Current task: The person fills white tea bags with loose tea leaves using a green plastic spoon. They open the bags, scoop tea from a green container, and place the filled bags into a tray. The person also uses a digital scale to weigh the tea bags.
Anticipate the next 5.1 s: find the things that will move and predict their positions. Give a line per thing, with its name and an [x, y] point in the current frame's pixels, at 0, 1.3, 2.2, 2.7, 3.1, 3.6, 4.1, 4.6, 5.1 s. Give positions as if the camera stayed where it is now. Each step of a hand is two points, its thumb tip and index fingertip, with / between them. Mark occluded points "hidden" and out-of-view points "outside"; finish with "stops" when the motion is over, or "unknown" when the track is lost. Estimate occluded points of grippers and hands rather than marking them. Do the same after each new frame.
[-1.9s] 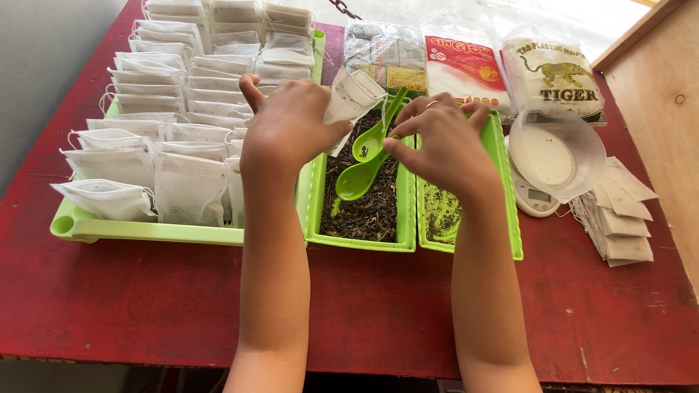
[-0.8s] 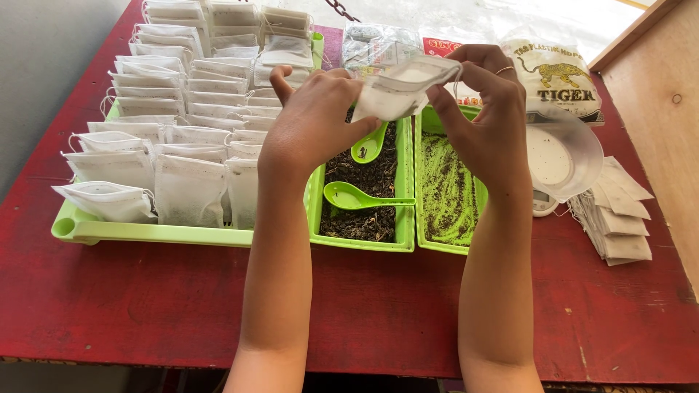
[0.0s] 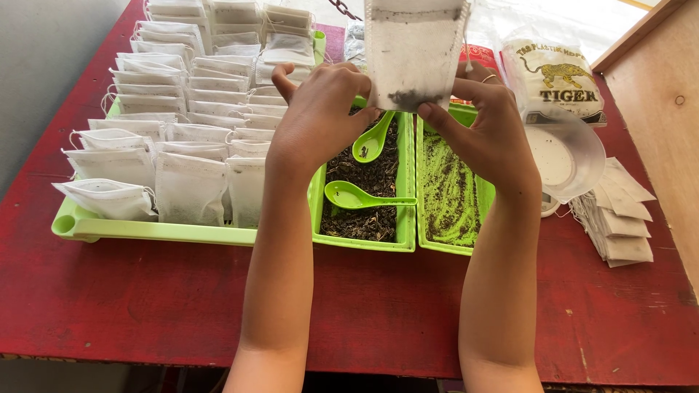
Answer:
white drawstring tea bag: [413, 55] [428, 52] [431, 66] [412, 108] [411, 122] [418, 125] [410, 112] [409, 109] [398, 122]
left hand: [376, 108]/[376, 120] [420, 109]/[402, 116] [414, 90]/[381, 124] [420, 102]/[397, 98] [424, 112]/[415, 89] [421, 101]/[413, 86] [411, 87]/[400, 83] [416, 100]/[404, 80] [404, 93]/[401, 98]
right hand: [418, 105]/[416, 89] [426, 92]/[427, 89] [435, 91]/[436, 89] [432, 101]/[432, 71] [428, 93]/[434, 94] [426, 97]/[432, 94] [473, 71]/[431, 74] [423, 93]/[438, 91] [415, 108]/[426, 104]

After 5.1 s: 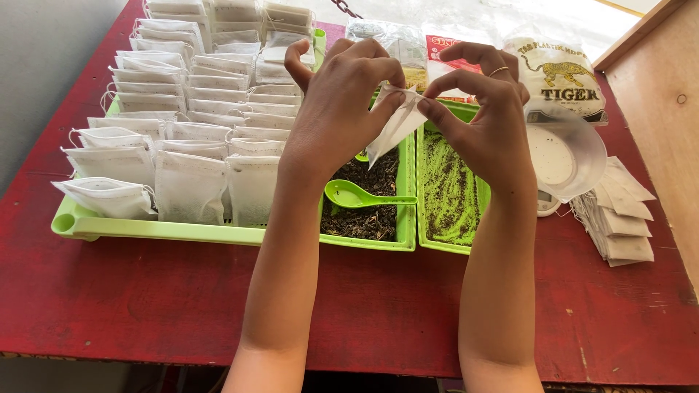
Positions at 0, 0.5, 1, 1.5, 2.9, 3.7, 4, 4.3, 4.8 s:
white drawstring tea bag: [398, 120] [393, 122] [389, 110] [379, 97] [382, 95] [348, 121] [363, 134] [364, 134] [372, 138]
green plastic spoon: [363, 196] [363, 196] [363, 196] [363, 197] [365, 188] [421, 134] [440, 105] [445, 101] [434, 95]
left hand: [404, 91]/[401, 96] [426, 111]/[405, 68] [393, 127]/[398, 110] [380, 116]/[374, 103] [400, 123]/[375, 95] [342, 147]/[330, 130] [357, 167]/[346, 146] [355, 168]/[345, 143] [392, 164]/[358, 148]
right hand: [415, 106]/[426, 102] [422, 99]/[423, 93] [441, 102]/[428, 71] [388, 203]/[397, 195] [367, 166]/[369, 162] [462, 95]/[464, 105] [502, 68]/[496, 82] [510, 66]/[502, 81] [487, 61]/[485, 72]

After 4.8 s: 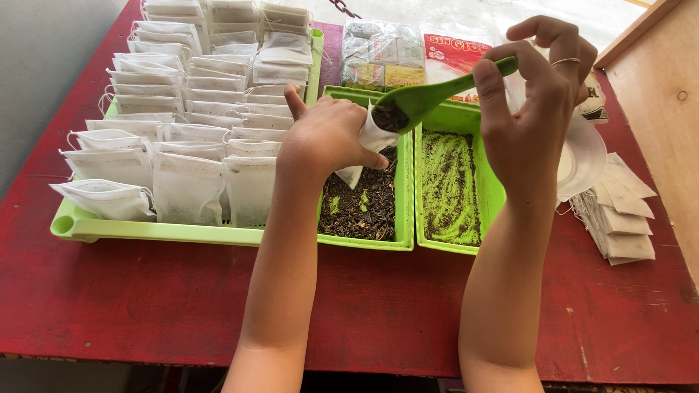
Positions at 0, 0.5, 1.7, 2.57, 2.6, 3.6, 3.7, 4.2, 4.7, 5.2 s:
white drawstring tea bag: [369, 139] [370, 105] [364, 88] [405, 89] [405, 91] [410, 90] [410, 91] [424, 84] [414, 83] [421, 80]
green plastic spoon: [428, 96] [423, 53] [363, 201] stops
left hand: [390, 164]/[356, 148] [395, 124]/[368, 118] [392, 99]/[351, 83] [390, 90]/[384, 81] [388, 86]/[385, 84] [386, 79]/[388, 84] [396, 85]/[397, 79] [413, 99]/[400, 57] [409, 95]/[407, 102] [406, 116]/[384, 115]
right hand: [482, 60]/[481, 71] [481, 64]/[482, 61] [389, 160]/[391, 156] [444, 68]/[443, 69] [446, 67]/[444, 68] [457, 69]/[454, 69] [444, 72]/[446, 71] [470, 56]/[468, 58] [430, 93]/[414, 79] [416, 108]/[410, 103]

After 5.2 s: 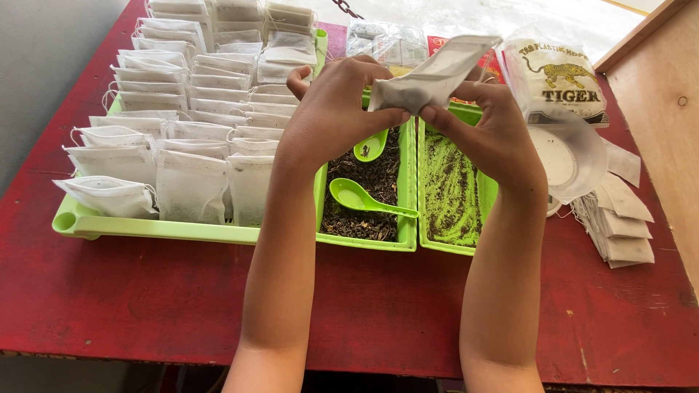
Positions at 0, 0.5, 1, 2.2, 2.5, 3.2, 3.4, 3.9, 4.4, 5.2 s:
white drawstring tea bag: [428, 80] [432, 75] [429, 63] [429, 99] [426, 96] [431, 102] [434, 106] [434, 101] [425, 112] [410, 106]
left hand: [412, 116]/[390, 114] [402, 126]/[381, 133] [420, 133]/[402, 112] [413, 102]/[412, 94] [420, 97]/[421, 91] [424, 102]/[420, 105] [429, 112]/[420, 117] [438, 111]/[416, 85] [435, 97]/[416, 79] [406, 69]/[398, 76]
right hand: [422, 108]/[416, 103] [416, 120]/[417, 106] [414, 119]/[413, 106] [425, 99]/[431, 83] [427, 97]/[422, 83] [440, 92]/[440, 69] [449, 83]/[448, 79] [434, 90]/[442, 89] [433, 88]/[440, 83] [440, 88]/[439, 74]

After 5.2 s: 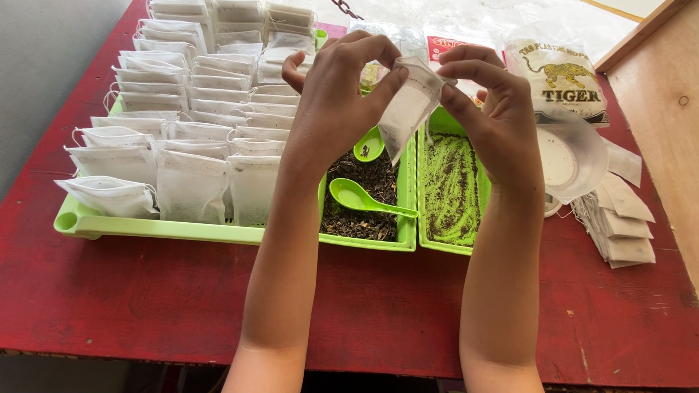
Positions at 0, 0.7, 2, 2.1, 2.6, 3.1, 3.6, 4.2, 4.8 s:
white drawstring tea bag: [408, 107] [412, 117] [372, 76] [372, 76] [375, 76] [378, 78] [377, 86] [360, 125] [366, 112]
green plastic spoon: [367, 200] [367, 200] [364, 199] [364, 198] [370, 150] [364, 197] [377, 182] [437, 111] [441, 58]
left hand: [404, 70]/[397, 77] [425, 90]/[413, 85] [367, 94]/[361, 89] [366, 94]/[362, 89] [367, 95]/[362, 89] [366, 95]/[366, 91] [360, 98]/[366, 92] [327, 136]/[340, 140] [382, 113]/[366, 121]
right hand: [438, 88]/[437, 75] [427, 90]/[436, 85] [387, 211]/[399, 198] [384, 206]/[403, 198] [377, 137]/[382, 135] [369, 187]/[371, 182] [390, 149]/[395, 156] [492, 82]/[488, 93] [491, 66]/[489, 57]

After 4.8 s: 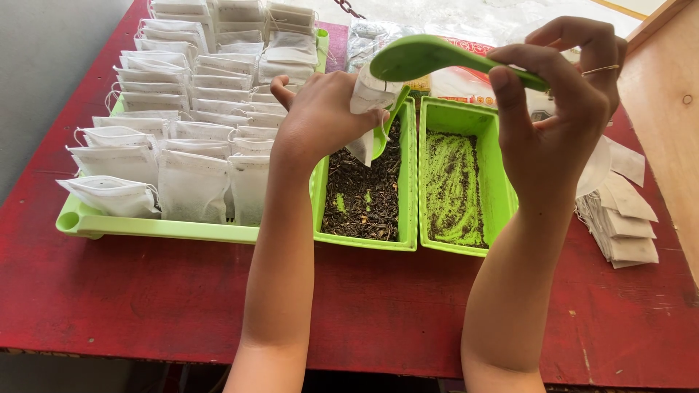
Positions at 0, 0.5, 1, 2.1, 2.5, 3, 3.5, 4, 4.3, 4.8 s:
white drawstring tea bag: [368, 111] [352, 91] [373, 79] [412, 57] [412, 64] [385, 94] [360, 96] [434, 81] [525, 86] [595, 122]
green plastic spoon: [446, 57] [386, 164] [370, 196] stops
left hand: [384, 112]/[369, 120] [366, 72]/[345, 86] [397, 94]/[352, 65] [403, 106]/[392, 102] [385, 116]/[381, 122] [383, 85]/[376, 79] [333, 78]/[344, 89] [406, 66]/[408, 70] [490, 60]/[495, 73] [562, 90]/[568, 99]
right hand: [496, 65]/[493, 55] [398, 133]/[411, 129] [400, 113]/[402, 102] [410, 106]/[414, 100] [407, 104]/[406, 96] [403, 89]/[404, 76] [379, 95]/[388, 94] [462, 77]/[471, 75] [557, 85]/[566, 83] [619, 122]/[628, 124]

